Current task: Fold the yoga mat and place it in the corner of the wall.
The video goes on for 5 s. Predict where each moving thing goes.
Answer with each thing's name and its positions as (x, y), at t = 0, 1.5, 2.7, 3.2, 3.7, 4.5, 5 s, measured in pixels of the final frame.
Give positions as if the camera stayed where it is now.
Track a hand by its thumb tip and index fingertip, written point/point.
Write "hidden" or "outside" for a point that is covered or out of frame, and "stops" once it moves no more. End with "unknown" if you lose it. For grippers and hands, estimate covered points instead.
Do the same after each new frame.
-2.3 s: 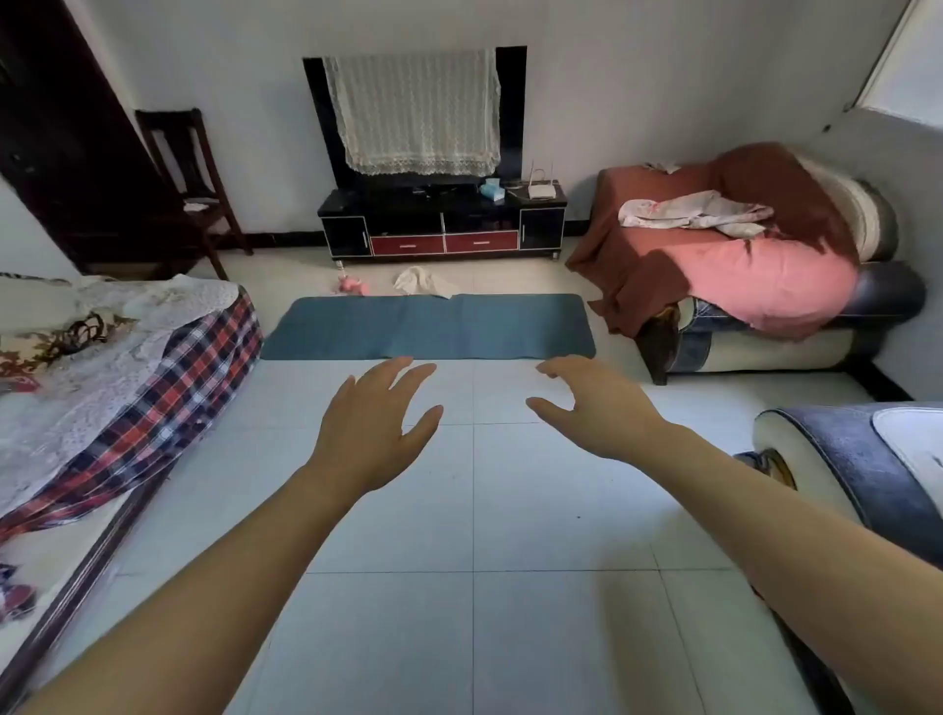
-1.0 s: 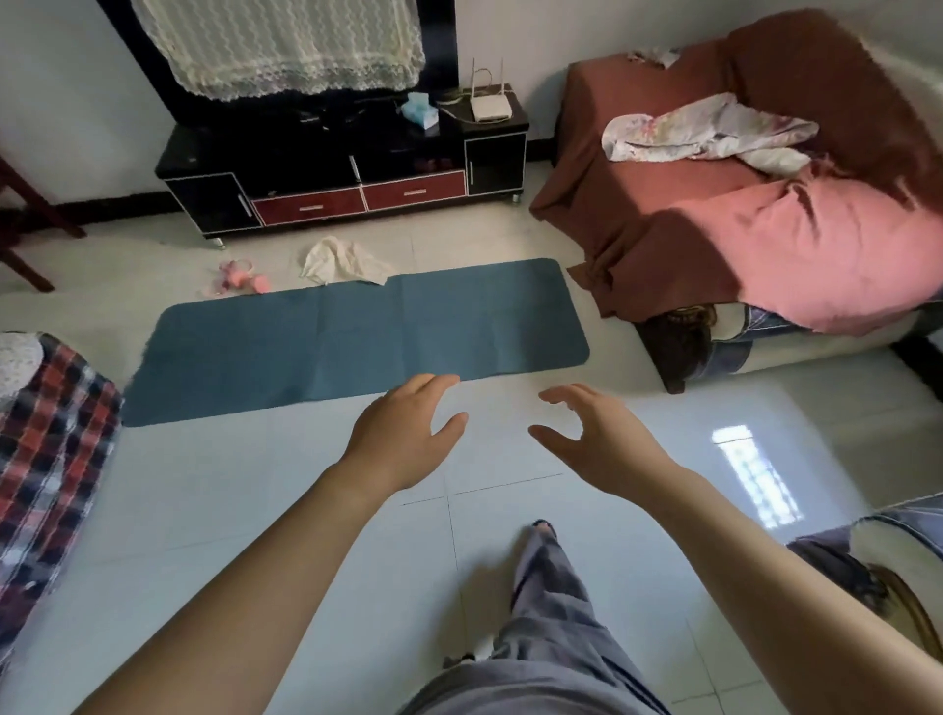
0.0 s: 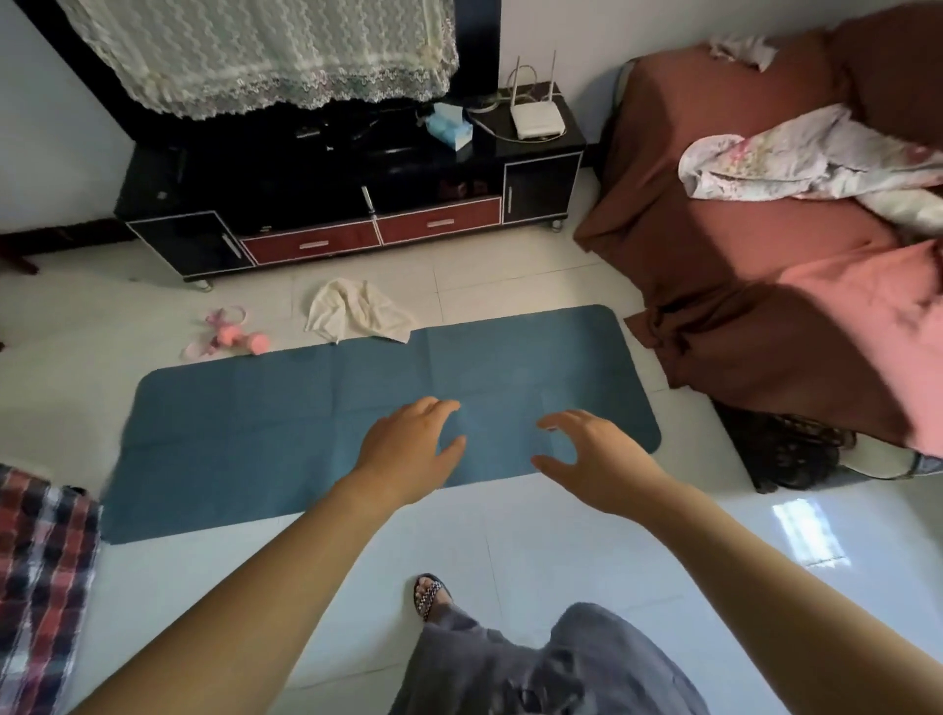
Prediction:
blue and green yoga mat: (376, 405) (376, 405) (376, 405) (440, 403) (439, 400) (446, 390) (443, 390)
left hand: (463, 429)/(458, 394) (483, 455)/(478, 441) (477, 481)/(467, 460) (478, 483)/(474, 460) (473, 464)/(470, 461) (452, 446)/(455, 443) (446, 446)/(447, 441)
right hand: (529, 452)/(534, 418) (507, 458)/(505, 443) (504, 480)/(494, 459) (510, 468)/(504, 460) (508, 470)/(499, 456) (506, 425)/(504, 423) (507, 430)/(509, 428)

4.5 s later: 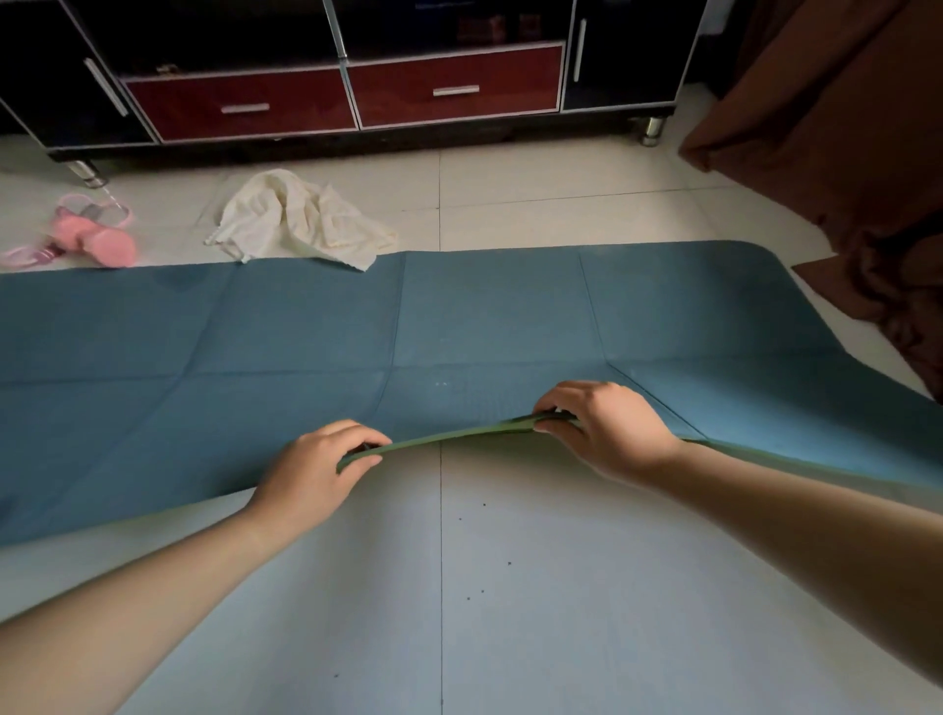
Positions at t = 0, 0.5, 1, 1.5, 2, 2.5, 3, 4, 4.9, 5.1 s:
blue and green yoga mat: (420, 358) (404, 360) (434, 400) (435, 386) (414, 389) (401, 377) (402, 362) (414, 325) (385, 314) (387, 314)
left hand: (376, 459)/(385, 450) (352, 452)/(361, 440) (399, 510)/(408, 490) (403, 461)/(413, 453) (379, 489)/(385, 473) (326, 437)/(322, 419) (348, 370)/(342, 345) (375, 327)/(376, 283) (369, 359)/(375, 320) (339, 374)/(341, 340)
right hand: (537, 413)/(533, 408) (541, 427)/(545, 425) (612, 482)/(612, 478) (558, 457)/(555, 437) (506, 432)/(507, 427) (512, 421)/(523, 409) (526, 357)/(537, 345) (484, 344)/(484, 307) (416, 318)/(436, 286) (413, 334)/(428, 300)

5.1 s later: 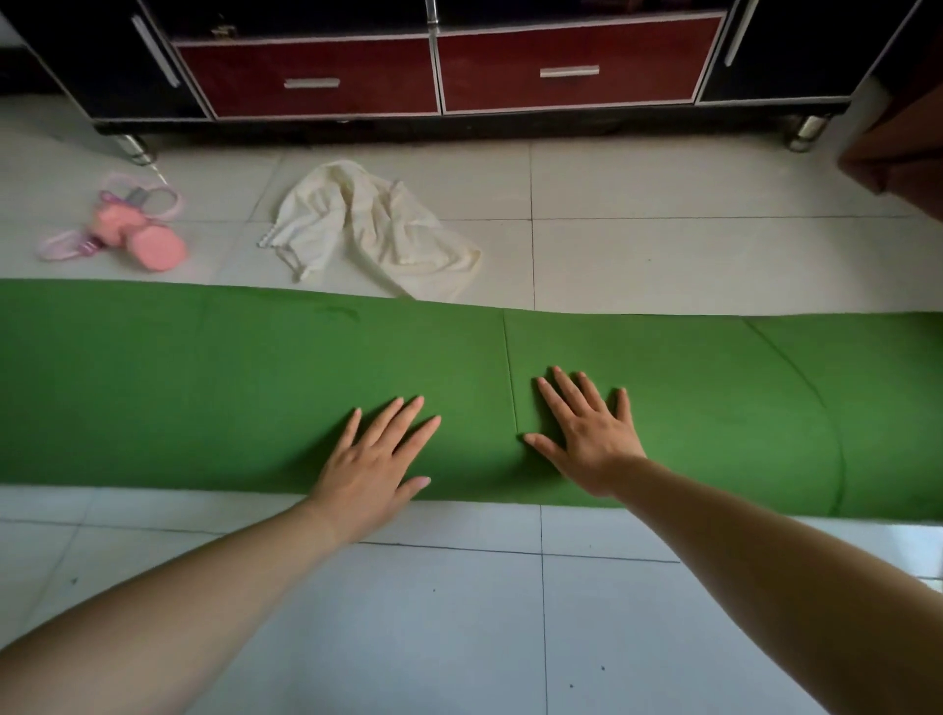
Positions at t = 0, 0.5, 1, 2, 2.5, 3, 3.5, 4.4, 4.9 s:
blue and green yoga mat: (494, 401) (511, 401) (521, 400) (563, 400) (562, 397) (546, 437) (578, 494) (660, 519) (710, 526)
left hand: (426, 475)/(427, 420) (477, 484)/(488, 429) (506, 488)/(525, 435) (612, 508)/(621, 445) (606, 493)/(616, 452) (562, 563)/(583, 530) (651, 606)/(632, 537) (735, 668)/(749, 595) (827, 656)/(833, 599)
right hand: (526, 432)/(540, 374) (582, 470)/(590, 414) (593, 483)/(592, 429) (700, 515)/(691, 457) (712, 524)/(703, 478) (701, 592)/(694, 542) (794, 630)/(784, 566) (851, 669)/(834, 592) (932, 674)/outside

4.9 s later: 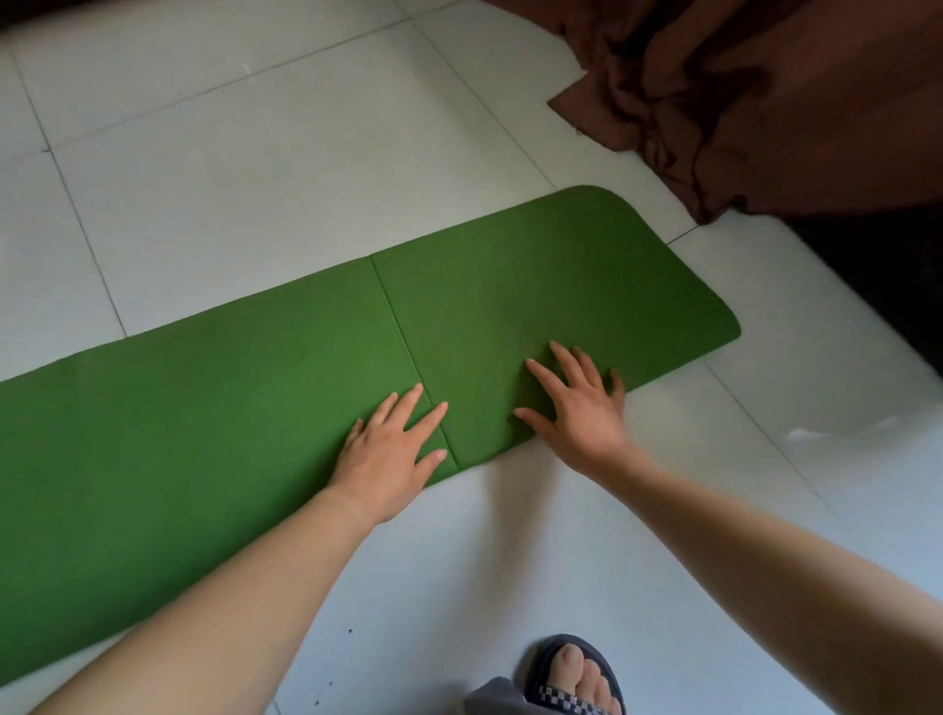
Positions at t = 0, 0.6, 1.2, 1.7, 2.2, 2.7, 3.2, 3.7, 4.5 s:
blue and green yoga mat: (324, 401) (390, 367) (449, 336) (453, 326) (373, 332) (204, 470) (124, 509) (141, 486) (6, 515)
left hand: (443, 446)/(444, 396) (512, 432)/(514, 385) (611, 381)/(613, 350) (608, 384)/(612, 352) (548, 323)/(564, 279) (240, 234)/(240, 143) (189, 312)/(153, 237) (142, 382)/(120, 315) (178, 471)/(124, 412)
right hand: (519, 407)/(531, 357) (621, 373)/(660, 330) (656, 347)/(714, 314) (675, 340)/(741, 306) (680, 264)/(744, 219) (378, 278)/(360, 180) (253, 391)/(242, 315) (291, 363)/(317, 282) (298, 457)/(311, 359)

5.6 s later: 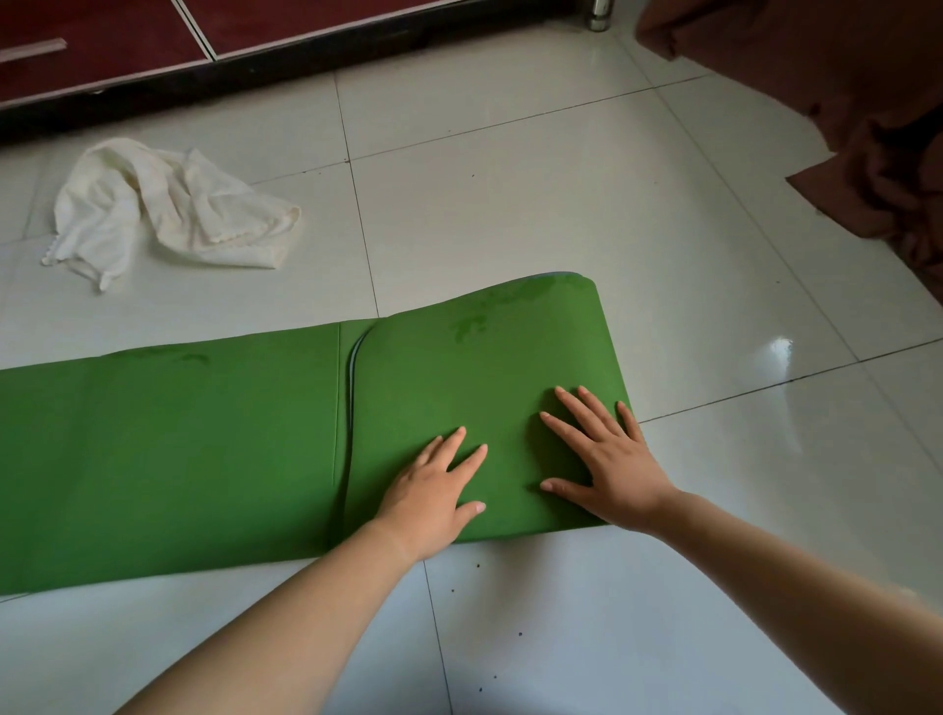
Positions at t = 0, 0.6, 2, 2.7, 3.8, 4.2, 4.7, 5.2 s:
blue and green yoga mat: (346, 442) (344, 442) (343, 422) (189, 421) (133, 424) (132, 466) (146, 465) (158, 455)
left hand: (486, 496)/(486, 436) (486, 496)/(488, 435) (465, 385)/(483, 310) (140, 349)/(151, 281) outside outside outside outside
right hand: (544, 479)/(542, 411) (571, 458)/(563, 406) (567, 381)/(580, 294) (148, 333)/(255, 220) outside outside outside (69, 491)/(20, 449)

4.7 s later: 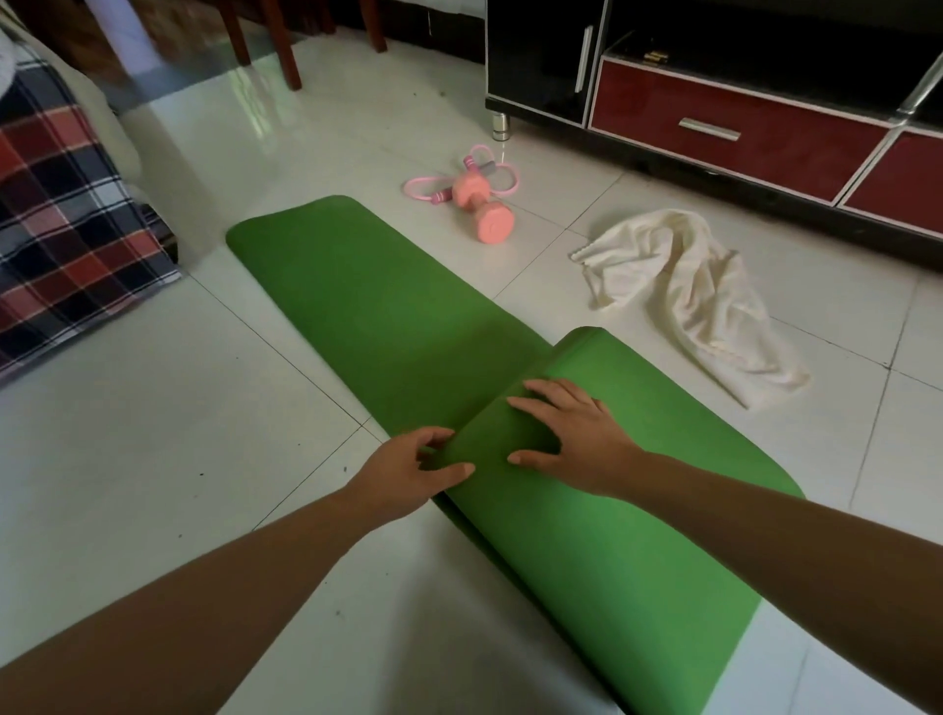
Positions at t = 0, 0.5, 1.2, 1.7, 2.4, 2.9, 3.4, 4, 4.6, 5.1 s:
blue and green yoga mat: (494, 427) (500, 424) (493, 421) (486, 416) (488, 417) (484, 415) (484, 415) (484, 415) (494, 409) (493, 405)
left hand: (471, 464)/(460, 431) (476, 479)/(465, 431) (556, 531)/(542, 477) (552, 527)/(540, 472) (574, 559)/(565, 500) (528, 477)/(527, 426) (440, 411)/(442, 378) (405, 361)/(428, 342) (396, 411)/(430, 381) (386, 418)/(428, 387)
right hand: (507, 456)/(507, 391) (558, 494)/(545, 426) (694, 597)/(648, 522) (716, 651)/(653, 535) (678, 606)/(631, 502) (583, 489)/(577, 420) (495, 418)/(502, 359) (415, 388)/(448, 347) (382, 467)/(432, 407) (408, 449)/(458, 404)

